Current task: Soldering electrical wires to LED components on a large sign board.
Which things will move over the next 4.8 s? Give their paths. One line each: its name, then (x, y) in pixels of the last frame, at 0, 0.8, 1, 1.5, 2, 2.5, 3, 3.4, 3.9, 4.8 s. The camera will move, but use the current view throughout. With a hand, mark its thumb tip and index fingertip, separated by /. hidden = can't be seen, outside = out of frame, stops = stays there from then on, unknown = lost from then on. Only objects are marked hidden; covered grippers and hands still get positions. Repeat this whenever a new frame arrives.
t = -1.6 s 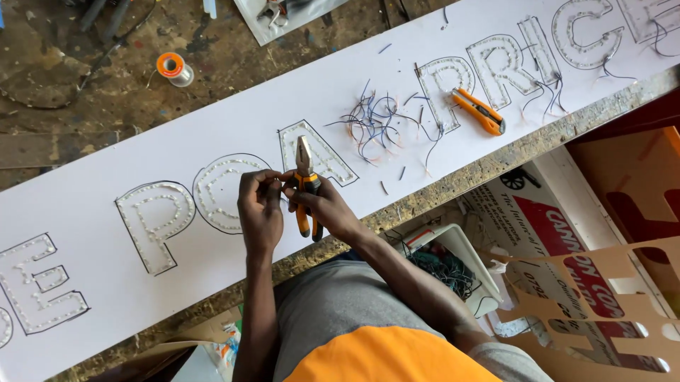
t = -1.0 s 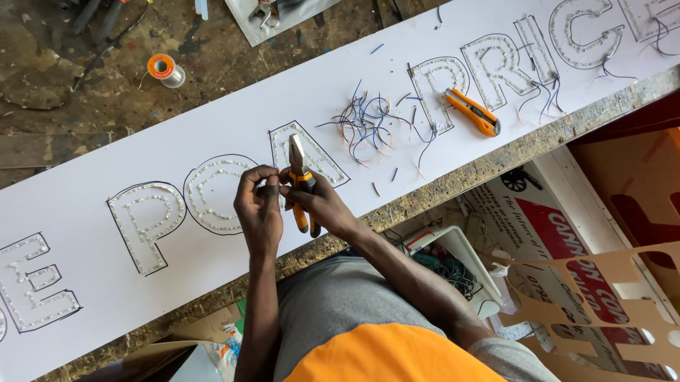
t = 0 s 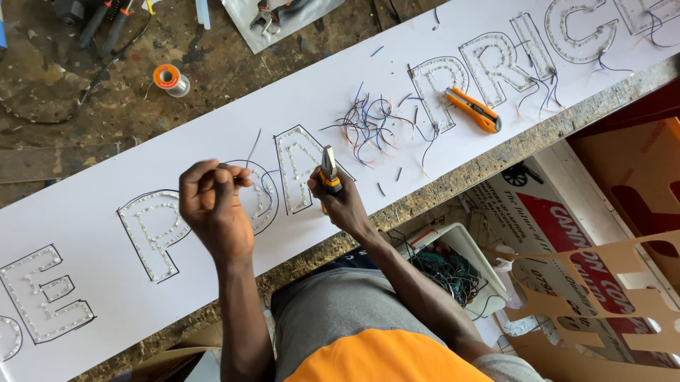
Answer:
orange and black combination pliers: (330, 180) (350, 162) (330, 174) (327, 183) (315, 176) (298, 179) (266, 192) (341, 164) (346, 167) (331, 147)
short brown wire: (254, 149) (297, 171) hidden hidden hidden (277, 172) (200, 175) (158, 133) (270, 103) (311, 145)
left hand: (222, 169)/(214, 165) (286, 167)/(286, 168) (301, 170)/(304, 169) (313, 192)/(316, 188) (296, 181)/(299, 179) (266, 169)/(272, 176) (223, 176)/(239, 177) (205, 139)/(212, 151) (283, 123)/(296, 123) (314, 149)/(306, 157)
right hand: (309, 190)/(310, 181) (326, 175)/(324, 149) (314, 175)/(313, 157) (311, 164)/(315, 155) (308, 159)/(313, 154) (283, 196)/(287, 181) (259, 216)/(253, 200) (320, 156)/(332, 151) (326, 180)/(319, 151) (312, 163)/(312, 153)

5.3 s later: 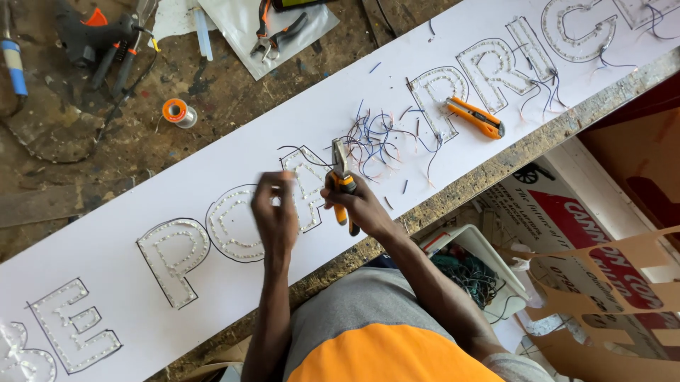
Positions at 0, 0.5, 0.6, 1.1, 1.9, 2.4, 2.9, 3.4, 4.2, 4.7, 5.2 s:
orange and black combination pliers: (342, 184) (316, 205) (312, 201) (369, 176) (371, 195) (377, 170) (345, 190) (335, 198) (336, 197) (366, 197) (365, 190)
short brown wire: (305, 156) (295, 191) (261, 181) (225, 151) hidden hidden hidden hidden hidden hidden hidden
short blue wire: hidden hidden hidden hidden (276, 202) (287, 202) (302, 202) hidden hidden (333, 194) (308, 170)
left hand: (289, 175)/(292, 179) (286, 189)/(299, 187) (278, 182)/(290, 182) (238, 152)/(254, 161) (347, 158)/(330, 140) (271, 197)/(268, 189) (294, 192)/(299, 193) (320, 199)/(322, 198) (324, 199)/(324, 210) (353, 182)/(357, 178) (316, 162)/(331, 177)
right hand: (324, 197)/(322, 189) (301, 233)/(302, 216) (300, 231)/(298, 216) (348, 178)/(365, 167) (348, 195)/(350, 189) (353, 184)/(362, 146) (322, 207)/(321, 188) (314, 207)/(304, 186) (322, 210)/(323, 192) (355, 214)/(349, 193) (344, 203)/(343, 184)

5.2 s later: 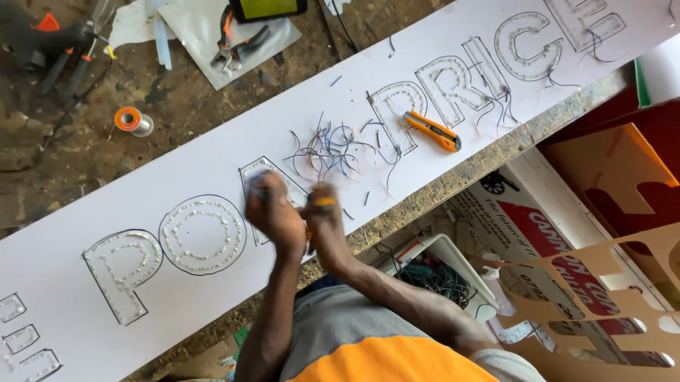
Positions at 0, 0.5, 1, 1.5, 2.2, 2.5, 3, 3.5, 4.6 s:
orange and black combination pliers: (323, 204) (328, 211) (319, 190) (349, 177) (346, 168) (337, 182) (311, 189) (367, 159) (315, 240)
short blue wire: (258, 184) (242, 161) (289, 184) (326, 177) (318, 161) (306, 163) (258, 192) (282, 116) hidden
left hand: (269, 175)/(285, 190) (263, 175)/(273, 169) (288, 180)/(287, 192) (323, 180)/(316, 192) (314, 157)/(288, 147) (325, 170)/(325, 157) (280, 190)/(289, 185) (289, 117)/(301, 118) (257, 177)/(289, 177)
right hand: (302, 217)/(302, 198) (309, 202)/(314, 191) (300, 213)/(296, 190) (337, 199)/(329, 180) (334, 188)/(328, 172) (323, 201)/(326, 172) (305, 219)/(301, 181) (351, 160)/(354, 156) (312, 246)/(307, 226)

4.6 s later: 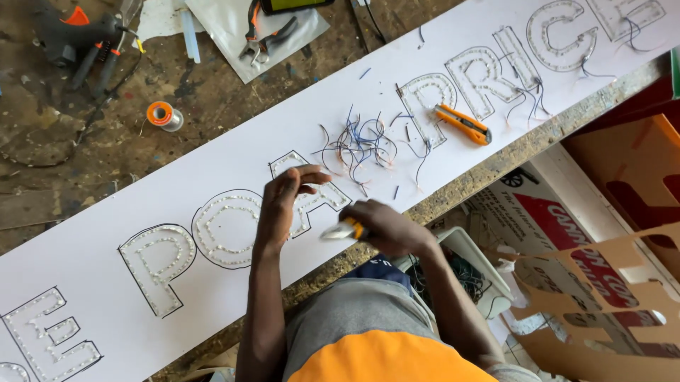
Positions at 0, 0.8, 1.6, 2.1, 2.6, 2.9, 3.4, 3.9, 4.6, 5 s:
orange and black combination pliers: (348, 229) (306, 245) outside (67, 350) (230, 251) (345, 205) (346, 189) (359, 189) (357, 199) (361, 176)
longer blue wire: hidden hidden outside outside (183, 269) (271, 216) (310, 203) (305, 155) (329, 176) (342, 206)
left hand: (292, 166)/(320, 166) (261, 239)/(283, 219) outside outside (191, 266)/(198, 266) (230, 231)/(233, 225) (297, 189)/(298, 179) (303, 175)/(301, 174) (323, 179)/(326, 172) (330, 193)/(336, 187)
right hand: (347, 235)/(339, 215) (300, 267)/(283, 248) outside (43, 372)/(56, 357) (206, 258)/(209, 258) (325, 199)/(324, 197) (325, 198)/(320, 180) (337, 203)/(329, 189) (342, 205)/(339, 201) (337, 190)/(328, 173)

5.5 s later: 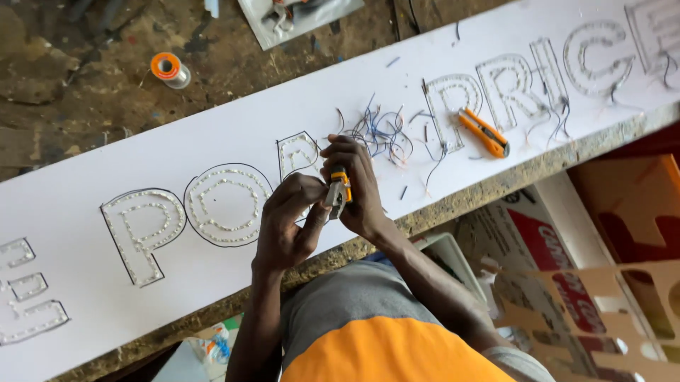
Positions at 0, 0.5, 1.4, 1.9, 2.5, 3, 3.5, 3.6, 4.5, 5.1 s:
orange and black combination pliers: (339, 191) (321, 186) (317, 183) (303, 187) (298, 175) (308, 176) (313, 164) (314, 166) (315, 172) (321, 179)
longer blue wire: hidden hidden (303, 194) (280, 154) (241, 158) (248, 121) (257, 117) (257, 119) (297, 136) (317, 144)
left hand: (328, 197)/(333, 200) (309, 183)/(315, 188) (297, 173)/(310, 177) (276, 174)/(286, 159) (261, 155)/(272, 171) (267, 140)/(277, 138) (273, 146)/(277, 144) (276, 146)/(279, 140) (299, 156)/(299, 159) (316, 162)/(308, 167)
right hand: (320, 190)/(324, 168) (313, 171)/(319, 168) (307, 194)/(311, 186) (288, 200)/(297, 196) (285, 192)/(288, 185) (289, 180)/(294, 169) (291, 177)/(296, 170) (293, 175)/(293, 165) (300, 174)/(303, 165) (305, 183)/(311, 173)

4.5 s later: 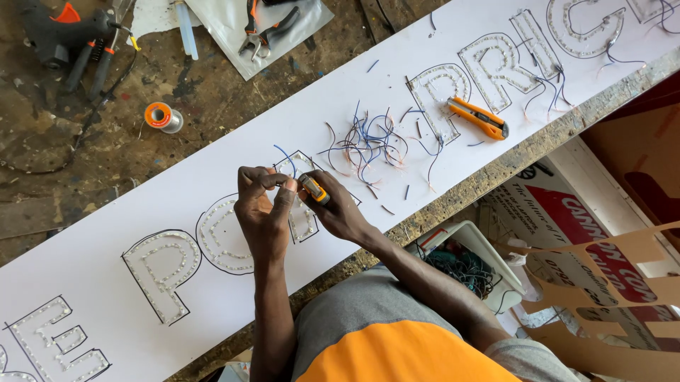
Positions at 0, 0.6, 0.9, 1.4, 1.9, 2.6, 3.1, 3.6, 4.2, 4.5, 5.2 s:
orange and black combination pliers: (313, 189) (321, 194) (326, 185) (336, 183) (335, 183) (334, 188) (330, 190) (319, 197) (301, 199) (311, 187) (382, 177)
longer blue wire: (287, 160) (308, 163) (310, 167) (320, 179) (320, 188) (319, 191) (303, 186) (287, 182) (253, 177) (267, 156) (274, 144)
left hand: (292, 179)/(292, 181) (308, 182)/(303, 188) (312, 185)/(306, 188) (315, 195)/(305, 201) (315, 197)/(305, 202) (318, 195)/(308, 201) (310, 196)/(300, 199) (289, 190)/(299, 183) (267, 193)/(274, 188) (277, 175)/(284, 174) (275, 155)/(287, 159)
right hand: (300, 193)/(301, 184) (306, 200)/(310, 190) (306, 191)/(310, 189) (322, 202)/(313, 185) (322, 206)/(316, 197) (321, 207)/(315, 198) (322, 207)/(324, 197) (314, 219)/(309, 194) (305, 225)/(296, 204) (302, 214)/(298, 201) (368, 181)/(365, 157)

